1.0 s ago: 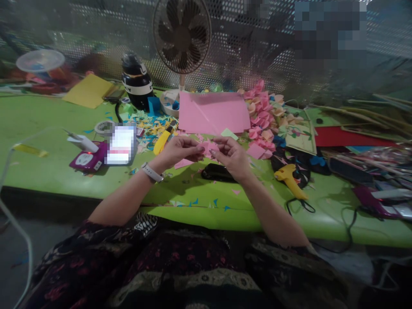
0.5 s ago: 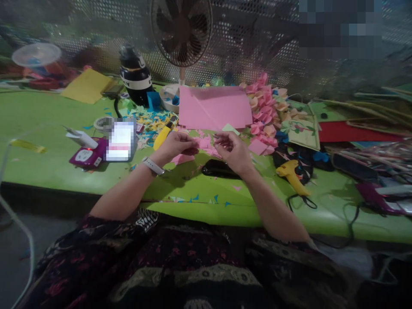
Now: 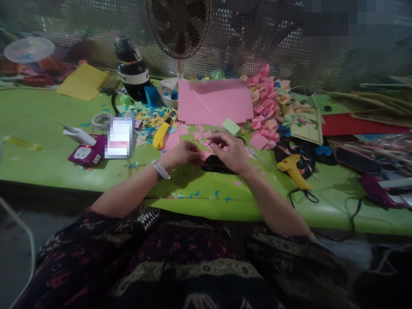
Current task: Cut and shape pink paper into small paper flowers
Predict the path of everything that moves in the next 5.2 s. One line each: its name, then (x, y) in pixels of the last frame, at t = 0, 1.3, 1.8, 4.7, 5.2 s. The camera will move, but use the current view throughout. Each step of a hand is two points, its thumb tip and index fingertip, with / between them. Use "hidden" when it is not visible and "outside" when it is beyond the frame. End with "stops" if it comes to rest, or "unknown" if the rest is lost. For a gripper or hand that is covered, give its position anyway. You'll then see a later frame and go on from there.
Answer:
black stapler: (220, 165) (218, 166) (217, 166) (240, 158) (241, 158)
left hand: (206, 156)/(203, 158) (207, 162)/(202, 161) (207, 162)/(202, 162) (243, 157)/(231, 164) (240, 157)/(228, 164)
right hand: (210, 144)/(206, 140) (195, 138)/(199, 131) (194, 141)/(197, 135) unknown

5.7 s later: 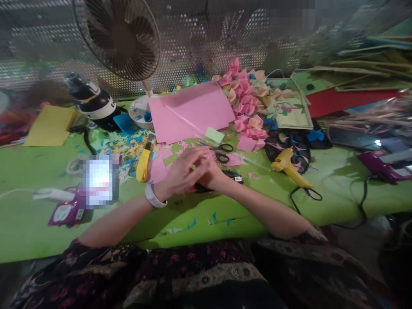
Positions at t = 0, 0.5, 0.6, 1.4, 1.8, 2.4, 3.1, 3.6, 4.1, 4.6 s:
small folded pink paper flower: hidden (192, 182) (191, 183) (186, 167) (183, 166) (185, 168) stops
black stapler: (227, 175) (209, 183) (209, 184) (242, 169) (247, 170) (230, 184) stops
left hand: (207, 164)/(213, 155) (197, 187)/(197, 180) (199, 186)/(197, 181) (190, 171)/(185, 173) (189, 171)/(186, 171) (182, 169)/(183, 170) stops
right hand: (189, 162)/(188, 158) (205, 191)/(202, 182) (206, 190)/(202, 183) (230, 156)/(234, 154) (233, 153)/(237, 150) (191, 176)/(181, 161) (189, 176)/(181, 166) (190, 175)/(182, 168) stops

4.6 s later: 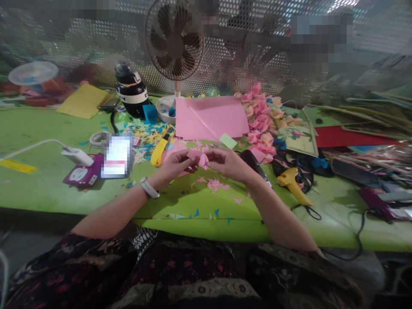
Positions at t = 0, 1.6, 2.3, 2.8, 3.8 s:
left hand: (201, 159)/(198, 161) (204, 166)/(202, 163) (202, 164)/(201, 162) (201, 160)/(200, 164) (203, 168)/(201, 164)

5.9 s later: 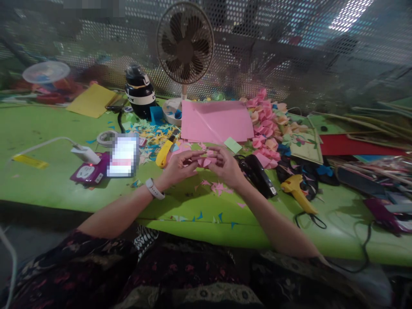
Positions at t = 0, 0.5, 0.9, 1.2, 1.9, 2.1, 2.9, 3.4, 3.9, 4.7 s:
left hand: (200, 163)/(206, 154) (201, 160)/(203, 155) (202, 160)/(203, 155) (200, 156)/(200, 152) (200, 161)/(203, 156) (201, 164)/(206, 161) (195, 152)/(199, 149) (196, 155)/(198, 150) (197, 160)/(203, 154) (198, 156)/(200, 156)

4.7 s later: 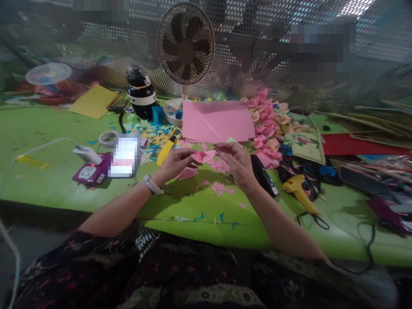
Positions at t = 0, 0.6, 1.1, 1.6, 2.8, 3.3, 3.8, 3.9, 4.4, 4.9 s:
left hand: (199, 156)/(201, 156) (199, 159)/(203, 157) (196, 159)/(204, 154) (196, 160)/(204, 158) (201, 163)/(199, 168) (199, 163)/(198, 166) (199, 160)/(201, 162) (199, 160)/(200, 163) (192, 172)/(198, 170) (193, 163)/(198, 160)
right hand: (219, 152)/(218, 148) (213, 160)/(208, 155) (212, 160)/(202, 155) (210, 161)/(202, 157) (202, 164)/(203, 164) (204, 165)/(203, 165) (205, 161)/(203, 163) (204, 162)/(202, 164) (199, 176)/(194, 169) (204, 169)/(199, 160)

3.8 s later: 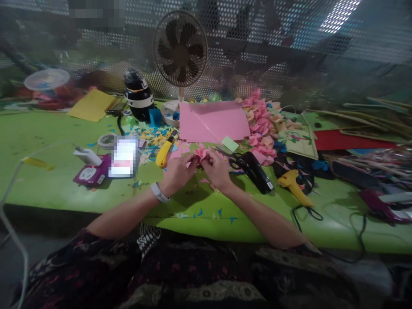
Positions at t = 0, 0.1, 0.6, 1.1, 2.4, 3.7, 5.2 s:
left hand: (196, 158)/(199, 161) (196, 158)/(198, 162) (191, 170)/(196, 169) (191, 162)/(196, 159) (198, 161)/(201, 159) (198, 160)/(200, 158) (194, 152)/(195, 152)
right hand: (202, 159)/(201, 161) (202, 161)/(200, 163) (197, 174)/(192, 167) (202, 167)/(196, 159) (202, 161)/(200, 159) (203, 161)/(201, 150) (207, 159)/(202, 148)

